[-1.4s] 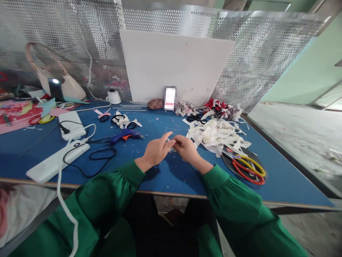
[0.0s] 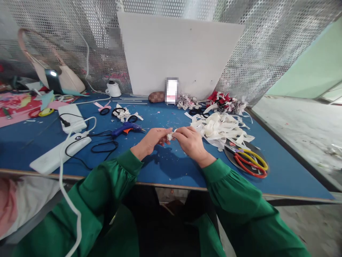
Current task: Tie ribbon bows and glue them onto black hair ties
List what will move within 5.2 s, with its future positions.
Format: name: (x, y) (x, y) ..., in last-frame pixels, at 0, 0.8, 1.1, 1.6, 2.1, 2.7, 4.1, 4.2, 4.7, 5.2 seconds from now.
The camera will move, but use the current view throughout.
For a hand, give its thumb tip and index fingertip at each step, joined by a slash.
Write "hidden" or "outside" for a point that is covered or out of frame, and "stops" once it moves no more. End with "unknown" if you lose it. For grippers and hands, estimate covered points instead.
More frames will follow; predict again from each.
left hand: (173, 129)/(172, 136) (171, 134)/(173, 130) (173, 136)/(173, 133) (172, 139)/(174, 139) (172, 139)/(168, 145) (177, 133)/(169, 138) (177, 132)/(173, 134) (175, 131)/(172, 133) (179, 136)/(174, 137) (176, 135)/(172, 134)
right hand: (176, 135)/(172, 136) (169, 140)/(170, 138) (171, 138)/(173, 138) (172, 138)/(172, 142) (173, 136)/(178, 141) (174, 134)/(176, 142) (177, 133)/(178, 134) (177, 133)/(177, 133) (177, 127)/(180, 135) (175, 130)/(177, 135)

